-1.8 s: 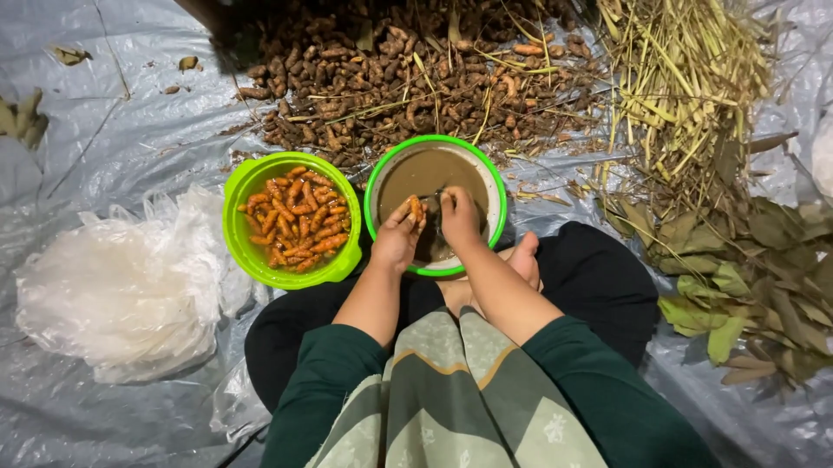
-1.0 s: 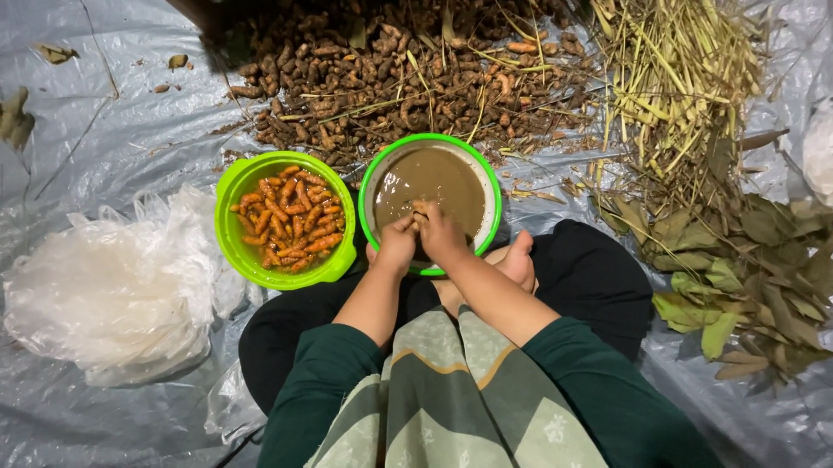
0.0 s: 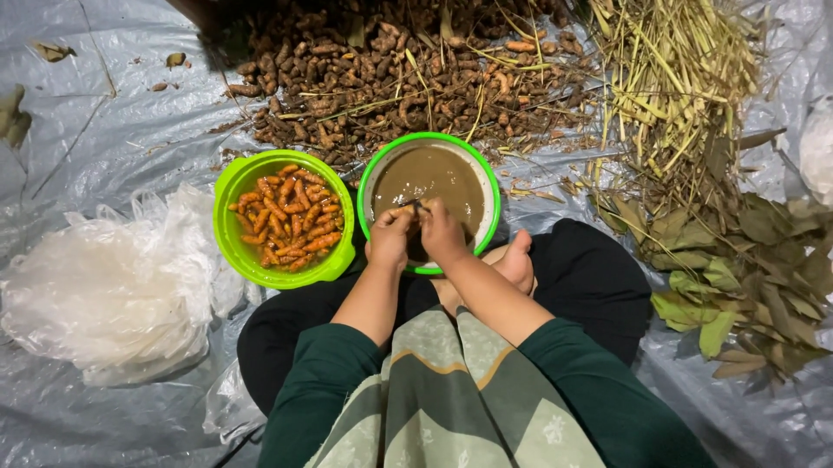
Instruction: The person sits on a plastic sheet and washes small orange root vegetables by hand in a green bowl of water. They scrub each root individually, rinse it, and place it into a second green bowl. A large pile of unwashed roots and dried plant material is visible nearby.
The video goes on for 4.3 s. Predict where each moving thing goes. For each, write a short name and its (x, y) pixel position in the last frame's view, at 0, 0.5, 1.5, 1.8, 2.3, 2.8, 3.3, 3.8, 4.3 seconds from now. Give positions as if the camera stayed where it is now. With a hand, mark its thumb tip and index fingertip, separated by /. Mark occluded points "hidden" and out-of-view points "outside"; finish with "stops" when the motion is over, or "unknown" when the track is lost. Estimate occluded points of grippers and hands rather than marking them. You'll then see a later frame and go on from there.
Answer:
small black scrubbing pad: (418, 205) (423, 203) (434, 199) (440, 203) (439, 201) (438, 198) (441, 195) (429, 200) (433, 204)
left hand: (409, 209)/(404, 209) (409, 208)/(407, 192) (422, 219)/(426, 206) (411, 211)/(414, 197) (411, 215)/(415, 205) (427, 220)/(427, 211) (410, 208)/(406, 197) (410, 213)/(407, 197) (419, 220)/(414, 196)
right hand: (424, 213)/(427, 204) (435, 215)/(440, 205) (435, 192)/(439, 193) (434, 202)/(438, 200) (413, 207)/(415, 205) (432, 193)/(438, 197) (443, 188)/(444, 185) (431, 199)/(424, 193) (436, 202)/(432, 186)

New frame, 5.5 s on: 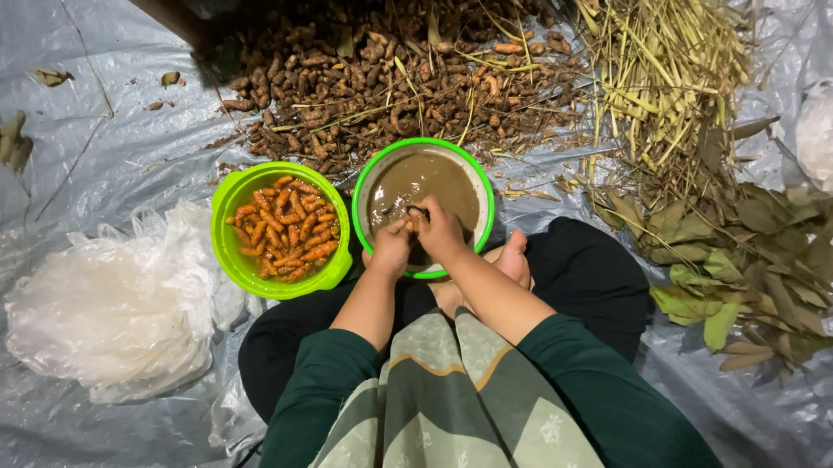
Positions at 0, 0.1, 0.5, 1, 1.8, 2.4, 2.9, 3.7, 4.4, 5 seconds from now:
small orange turmeric root: (411, 224) (416, 220) (421, 218) (406, 210) (410, 213) (246, 229) hidden hidden hidden hidden
small black scrubbing pad: (419, 212) (423, 203) (435, 205) (438, 199) (432, 208) (438, 223) (448, 199) (442, 220) (452, 186) (441, 205)
left hand: (413, 220)/(417, 212) (417, 222)/(419, 213) (414, 226)/(420, 213) (405, 213)/(402, 206) (411, 216)/(411, 205) (255, 231)/(240, 220) (407, 223)/(412, 205) (411, 229)/(398, 208) (415, 227)/(407, 205) (414, 225)/(423, 218)
right hand: (415, 212)/(419, 207) (421, 203)/(425, 202) (429, 197)/(435, 203) (441, 195)/(442, 195) (440, 199)/(431, 195) (451, 178)/(449, 199) (444, 213)/(446, 181) (440, 225)/(442, 215) (447, 189)/(449, 178) (448, 243)/(450, 245)

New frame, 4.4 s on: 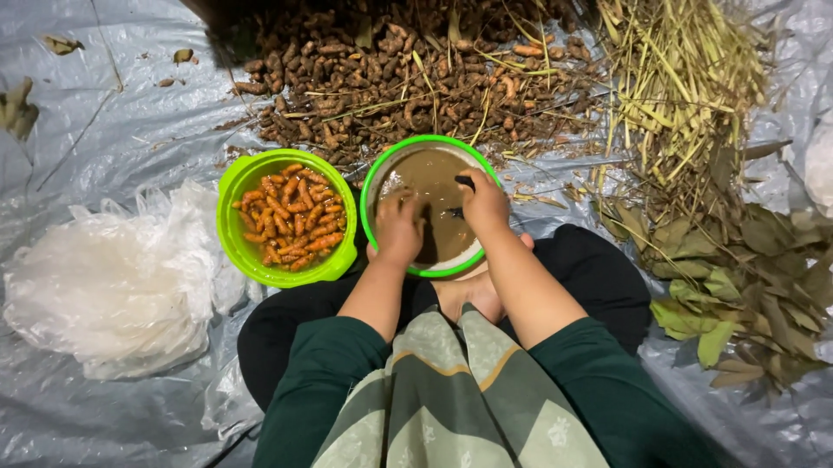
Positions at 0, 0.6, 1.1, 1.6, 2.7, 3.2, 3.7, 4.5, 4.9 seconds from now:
small black scrubbing pad: (465, 183) (452, 202) (442, 218) (415, 211) hidden hidden hidden hidden (437, 202)
handful of orange turmeric roots: (420, 218) (421, 221) (419, 227) hidden (409, 197) (390, 206) (389, 215) (401, 216) (415, 208)
left hand: (424, 223)/(418, 200) (423, 221)/(432, 214) (425, 225)/(426, 216) (395, 229)/(399, 222) (412, 205)/(403, 197) (389, 196)/(396, 197) (397, 210)/(393, 203) (403, 214)/(402, 196) (427, 209)/(424, 201)
right hand: (460, 186)/(463, 175) (455, 241)/(456, 243) (430, 225)/(426, 213) (446, 196)/(448, 192) (423, 198)/(420, 189) (412, 237)/(412, 232) (413, 240)/(416, 241) (430, 210)/(427, 206) (420, 207)/(432, 194)

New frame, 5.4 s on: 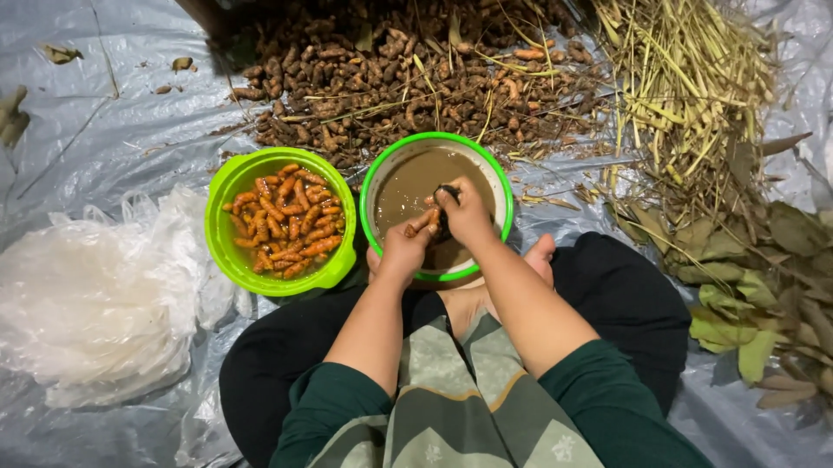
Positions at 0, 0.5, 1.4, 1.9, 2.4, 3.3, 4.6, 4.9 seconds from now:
handful of orange turmeric roots: (428, 222) (422, 227) (422, 220) (424, 220) (426, 204) (420, 217) (431, 212) (432, 209)
left hand: (438, 225)/(433, 210) (427, 229)/(422, 232) (427, 213)/(432, 211) (426, 216)/(432, 212) (432, 209)/(424, 198) (433, 218)/(432, 214) (427, 210)/(432, 205) (423, 211)/(430, 205)
right hand: (432, 189)/(435, 188) (452, 211)/(446, 203) (431, 196)/(433, 191) (443, 193)/(447, 199) (452, 220)/(450, 218) (430, 197)/(436, 194) (439, 185)/(443, 187) (437, 196)/(446, 192)

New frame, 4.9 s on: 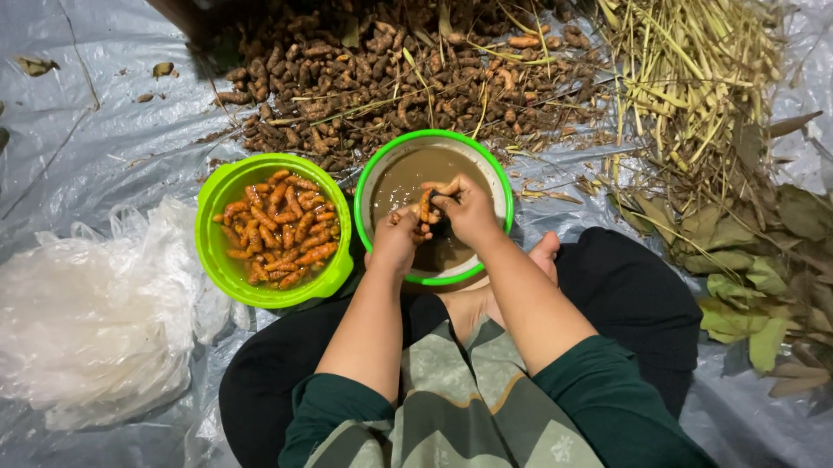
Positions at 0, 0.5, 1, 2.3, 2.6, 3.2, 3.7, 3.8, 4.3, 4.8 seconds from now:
small black scrubbing pad: (445, 199) (438, 203) (442, 192) (426, 194) (437, 183) (433, 187) (434, 191) (435, 192) (445, 182) (443, 185)
left hand: (415, 212)/(423, 206) (413, 211)/(422, 210) (431, 208)/(421, 199) (415, 207)/(421, 208) (419, 213)/(425, 217) (422, 208)/(424, 209) (408, 200)/(423, 203) (400, 199)/(421, 204) (424, 211)/(428, 214) (419, 206)/(428, 214)
right hand: (428, 197)/(437, 193) (417, 203)/(428, 200) (434, 185)/(441, 185) (427, 199)/(417, 185) (438, 186)/(433, 184) (431, 187)/(430, 184) (439, 209)/(442, 200) (433, 200)/(438, 194) (443, 178)/(449, 179) (455, 175)/(459, 177)

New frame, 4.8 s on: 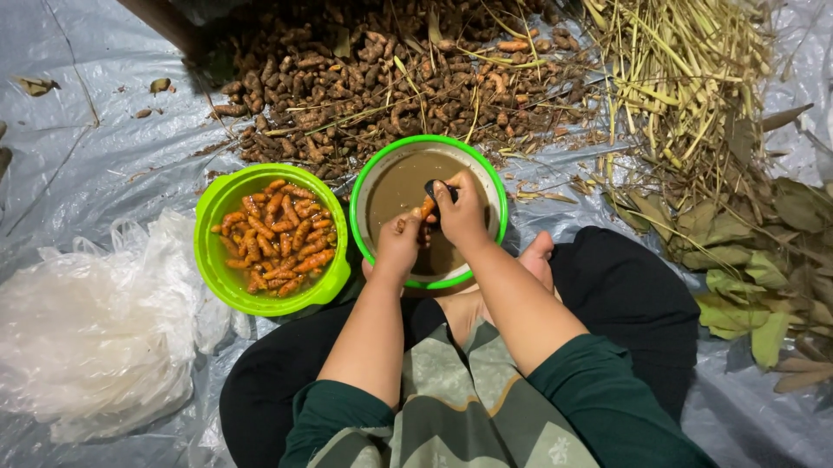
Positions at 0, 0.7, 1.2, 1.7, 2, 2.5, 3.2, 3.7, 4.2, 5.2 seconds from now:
small black scrubbing pad: (440, 190) (436, 190) (434, 189) (442, 188) (437, 191) (434, 192) (430, 192) (435, 201) (410, 207) (417, 206)
handful of orange turmeric roots: (424, 212) (410, 211) (417, 212) (423, 211) (415, 209) (409, 218) (415, 213) (418, 213) (407, 223) (392, 212)
left hand: (417, 211)/(425, 220) (404, 209)/(418, 218) (422, 212)/(421, 219) (425, 212)/(419, 214) (409, 208)/(405, 200) (404, 204)/(406, 197) (424, 216)/(420, 205) (431, 221)/(419, 215) (415, 213)/(418, 209) (393, 203)/(391, 203)
right hand: (451, 180)/(455, 181) (435, 209)/(437, 208) (433, 186)/(442, 186) (441, 183)/(448, 185) (439, 187)/(447, 186) (433, 210)/(439, 217) (430, 191)/(434, 188) (440, 186)/(430, 186) (412, 211)/(399, 196) (425, 211)/(414, 189)

